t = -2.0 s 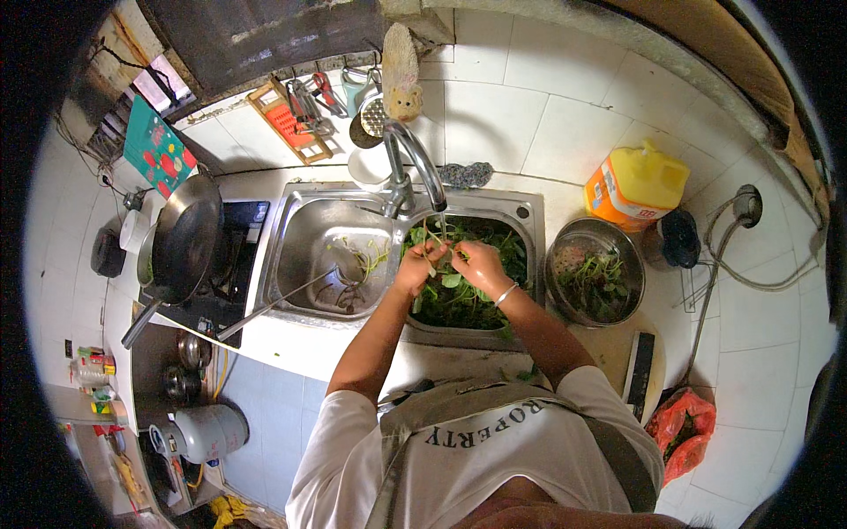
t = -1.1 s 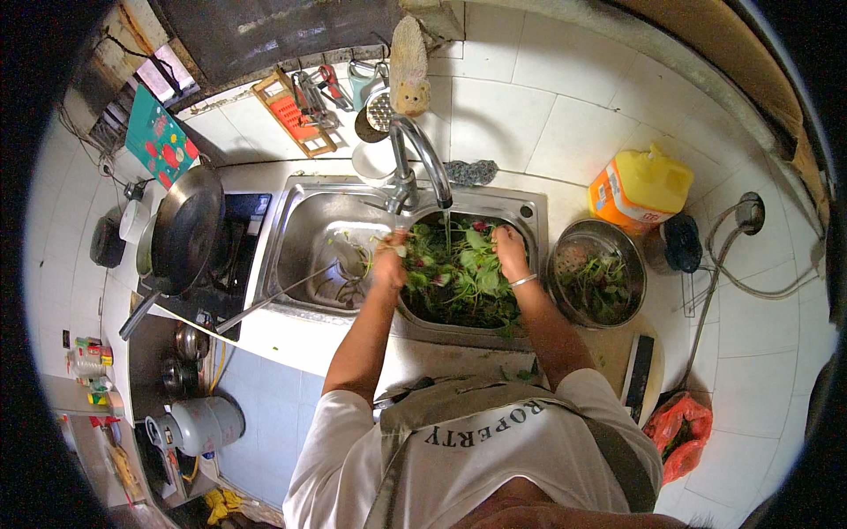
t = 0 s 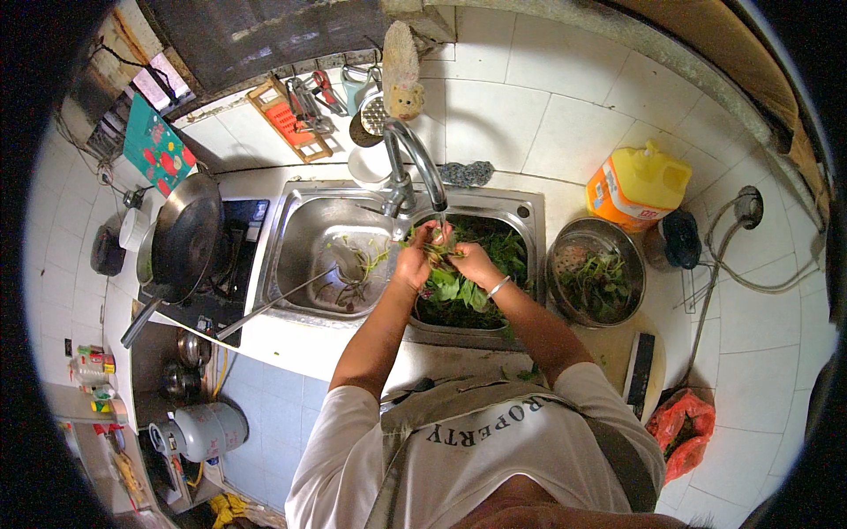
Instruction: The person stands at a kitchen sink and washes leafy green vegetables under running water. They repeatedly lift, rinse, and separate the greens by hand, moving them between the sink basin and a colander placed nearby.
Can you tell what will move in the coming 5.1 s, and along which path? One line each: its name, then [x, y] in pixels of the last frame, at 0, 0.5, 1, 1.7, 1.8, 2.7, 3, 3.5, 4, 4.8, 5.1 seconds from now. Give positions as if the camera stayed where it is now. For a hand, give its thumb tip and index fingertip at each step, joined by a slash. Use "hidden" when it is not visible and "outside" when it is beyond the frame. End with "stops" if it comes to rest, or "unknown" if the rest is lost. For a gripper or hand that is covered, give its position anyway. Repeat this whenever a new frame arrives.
bunch of leafy greens: [453, 278] [466, 266] [459, 277] [481, 271] [468, 273] [458, 273] [466, 274] [598, 267] [604, 270] hidden hidden
left hand: [423, 227]/[436, 223] [370, 224]/[379, 223] [440, 237]/[434, 245] [429, 236]/[428, 246] [431, 234]/[430, 244] [449, 248]/[447, 260] [448, 247]/[446, 257] [418, 229]/[426, 227] [434, 242]/[439, 244] [442, 246]/[443, 248] [444, 243]/[446, 247]
right hand: [444, 258]/[444, 253] [472, 250]/[475, 251] [456, 262]/[456, 258] [485, 230]/[483, 237] [465, 243]/[462, 238] [456, 258]/[460, 254] [468, 250]/[473, 248] [577, 241]/[585, 230] [443, 255]/[447, 251] [460, 247]/[459, 247] [454, 256]/[460, 252]

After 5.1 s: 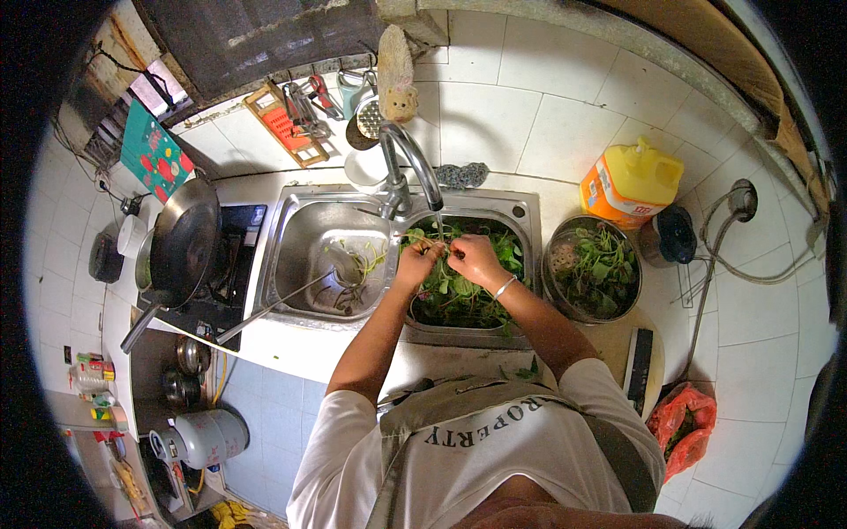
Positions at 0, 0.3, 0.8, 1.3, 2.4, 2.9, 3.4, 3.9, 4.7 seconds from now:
left hand: [441, 244]/[442, 248] [436, 243]/[438, 252] [437, 246]/[439, 254] [427, 239]/[433, 245] [419, 236]/[425, 238] [440, 238]/[446, 254] [403, 227]/[409, 231] [410, 229]/[419, 232] [433, 264]/[431, 255]
right hand: [451, 257]/[457, 252] [467, 231]/[466, 236] [450, 256]/[456, 254] [453, 246]/[454, 245] [477, 230]/[471, 232] [455, 243]/[453, 245] [471, 238]/[469, 241] [438, 258]/[440, 256] [449, 269]/[449, 265]

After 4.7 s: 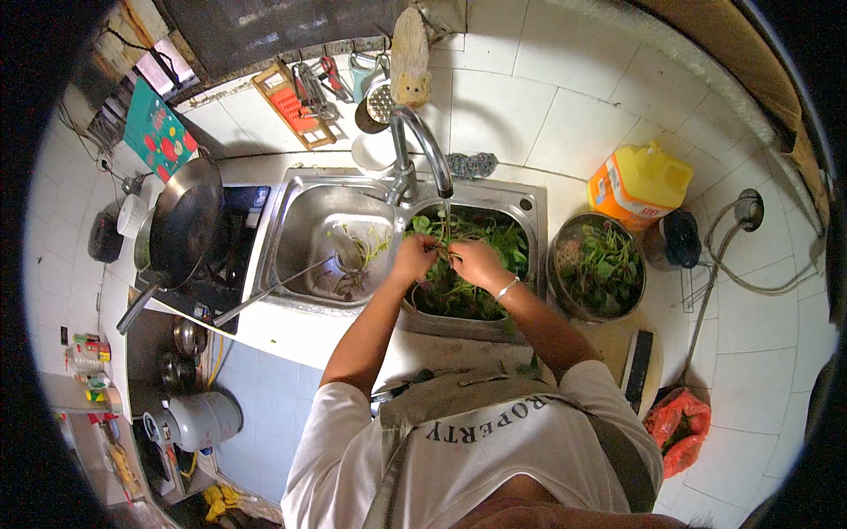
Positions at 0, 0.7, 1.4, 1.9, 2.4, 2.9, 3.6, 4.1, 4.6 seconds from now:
bunch of leafy greens: [447, 266] [463, 261] [450, 277] [455, 261] [475, 251] [477, 269] [449, 258] [452, 258] [486, 256]
left hand: [437, 252]/[435, 243] [361, 265]/[354, 255] [441, 252]/[446, 260] [440, 233]/[442, 244] [380, 233]/[383, 235] [419, 255]/[416, 247] [437, 235]/[437, 245] [442, 229]/[445, 238] [392, 255]/[387, 249]
right hand: [453, 259]/[454, 254] [469, 227]/[464, 234] [447, 260]/[455, 256] [446, 241]/[452, 234] [473, 215]/[472, 216] [485, 267]/[485, 263] [445, 239]/[442, 232] [449, 229]/[450, 228] [494, 208]/[492, 214]

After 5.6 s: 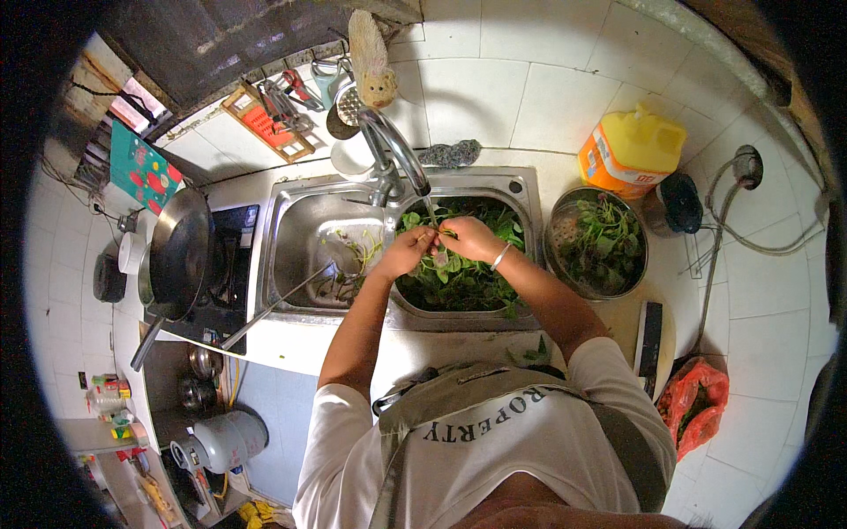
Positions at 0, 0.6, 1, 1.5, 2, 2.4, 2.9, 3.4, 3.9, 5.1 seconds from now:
bunch of leafy greens: [449, 259] [453, 251] [480, 233] [442, 267] [450, 251] [440, 255] [438, 257] [446, 256] [449, 241] [443, 253]
left hand: [432, 232]/[438, 242] [444, 217]/[447, 231] [423, 222]/[430, 237] [406, 213]/[414, 223] [438, 226]/[440, 239] [398, 210]/[409, 216] [421, 219]/[425, 229] [440, 240]/[438, 242] [395, 231]/[399, 238] [436, 260]/[436, 246]
right hand: [442, 238]/[446, 235] [451, 214]/[453, 216] [492, 190]/[492, 199] [440, 250]/[439, 247] [452, 218]/[453, 219] [444, 234]/[446, 227] [442, 243]/[446, 236] [446, 242]/[450, 237] [448, 211]/[450, 210] [454, 245]/[454, 242]

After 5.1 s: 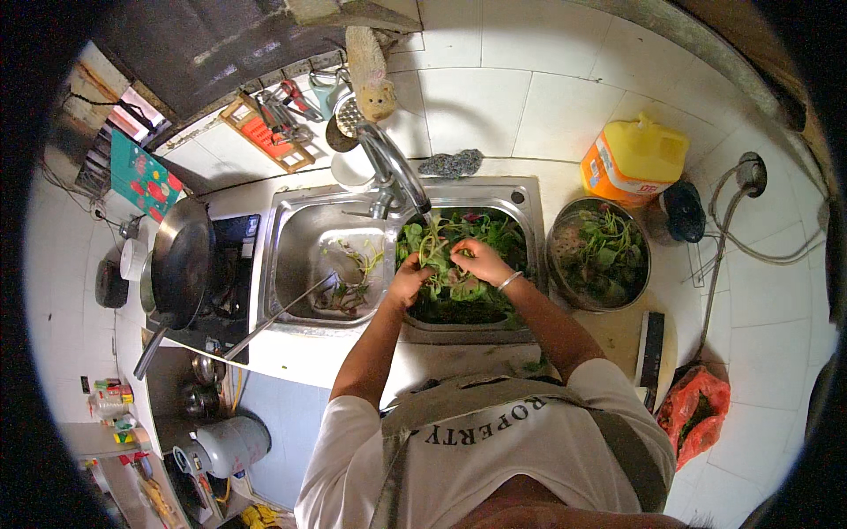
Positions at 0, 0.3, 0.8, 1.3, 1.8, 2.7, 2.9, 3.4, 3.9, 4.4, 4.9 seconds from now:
bunch of leafy greens: [443, 264] [444, 264] [449, 271] [440, 264] [442, 266] [445, 260] [443, 257] [445, 258] [456, 260] [494, 238] [440, 257]
left hand: [436, 272]/[436, 257] [433, 279]/[428, 252] [453, 257]/[455, 251] [404, 221]/[408, 233] [435, 222]/[436, 232] [412, 215]/[421, 222] [417, 218]/[423, 225] [437, 227]/[440, 234] [437, 219]/[442, 222] [390, 210]/[394, 222] [413, 213]/[419, 227]
right hand: [454, 257]/[454, 253] [444, 257]/[445, 252] [449, 260]/[452, 256] [471, 267]/[477, 263] [460, 275]/[465, 266] [459, 238]/[458, 228] [452, 239]/[453, 231] [455, 242]/[460, 236] [456, 223]/[458, 220] [507, 187]/[504, 191] [446, 246]/[447, 240]

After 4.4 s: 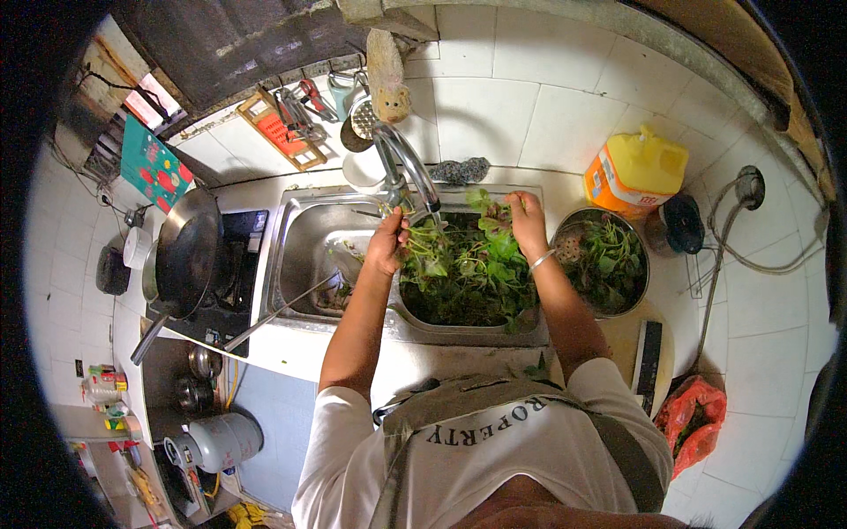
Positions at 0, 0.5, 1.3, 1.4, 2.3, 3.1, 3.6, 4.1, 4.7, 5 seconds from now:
bunch of leafy greens: [498, 242] [445, 258] [484, 247] [455, 252] [445, 264] [444, 270] [453, 262] [441, 266] [451, 267] [510, 249]
left hand: [398, 210]/[402, 222] [421, 214]/[426, 228] [399, 215]/[403, 225] [408, 213]/[411, 222] [413, 217]/[419, 228] [400, 216]/[406, 221] [410, 219]/[411, 226] [396, 215]/[400, 220] [404, 224]/[405, 234] [351, 234]/[358, 237]
right hand: [512, 194]/[509, 198] [451, 248]/[452, 242] [500, 213]/[500, 215] [466, 233]/[469, 229] [450, 244]/[451, 242] [440, 258]/[441, 252] [465, 238]/[464, 239] [446, 246]/[449, 236] [456, 257]/[457, 260] [527, 224]/[522, 229]

